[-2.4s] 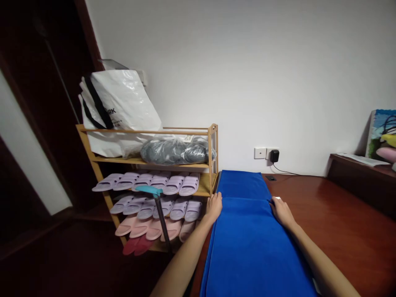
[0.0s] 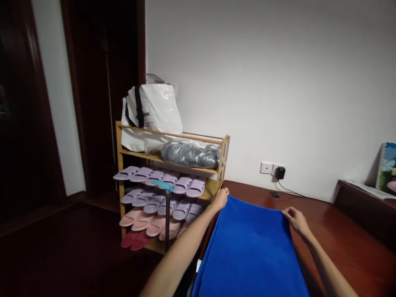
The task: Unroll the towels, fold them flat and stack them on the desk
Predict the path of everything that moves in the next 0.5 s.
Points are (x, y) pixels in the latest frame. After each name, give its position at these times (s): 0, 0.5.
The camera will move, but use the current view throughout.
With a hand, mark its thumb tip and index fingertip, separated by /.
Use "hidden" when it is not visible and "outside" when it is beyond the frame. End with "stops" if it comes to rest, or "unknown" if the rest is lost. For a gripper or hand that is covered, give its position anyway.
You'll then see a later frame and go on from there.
plain blue towel: (254, 252) (251, 261)
left hand: (234, 194)/(232, 190) (243, 214)/(243, 204)
right hand: (282, 209)/(287, 215) (266, 221)/(267, 212)

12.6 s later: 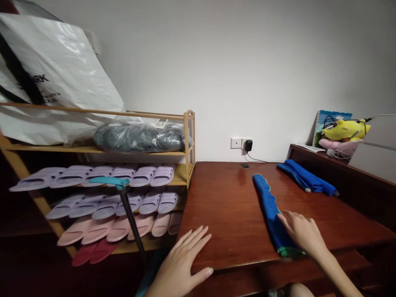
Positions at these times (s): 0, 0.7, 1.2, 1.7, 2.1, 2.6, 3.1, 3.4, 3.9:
blue towel with green trim: (272, 214) (272, 214) (279, 214) (278, 215) (270, 215) (259, 228) (242, 221) (248, 225) (247, 232)
left hand: (206, 271)/(212, 236) (203, 274)/(211, 236) (202, 274)/(211, 238) (223, 263)/(229, 234) (281, 245)/(272, 223) (251, 274)/(248, 240) (245, 225)/(240, 207) (243, 224)/(238, 206) unknown
right hand: (277, 219)/(282, 220) (274, 215)/(278, 214) (286, 216)/(287, 207) (268, 245)/(254, 218) (272, 227)/(269, 215) (292, 230)/(282, 220) (253, 238)/(246, 223) (284, 229)/(274, 219) (257, 236)/(252, 217)

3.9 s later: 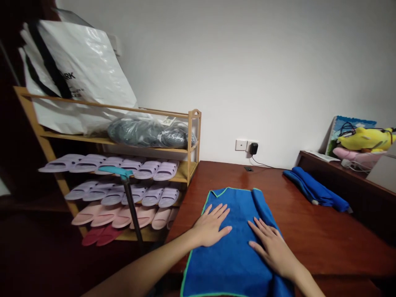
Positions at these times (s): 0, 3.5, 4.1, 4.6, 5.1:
blue towel with green trim: (238, 239) (237, 265) (258, 250) (250, 249) (252, 240)

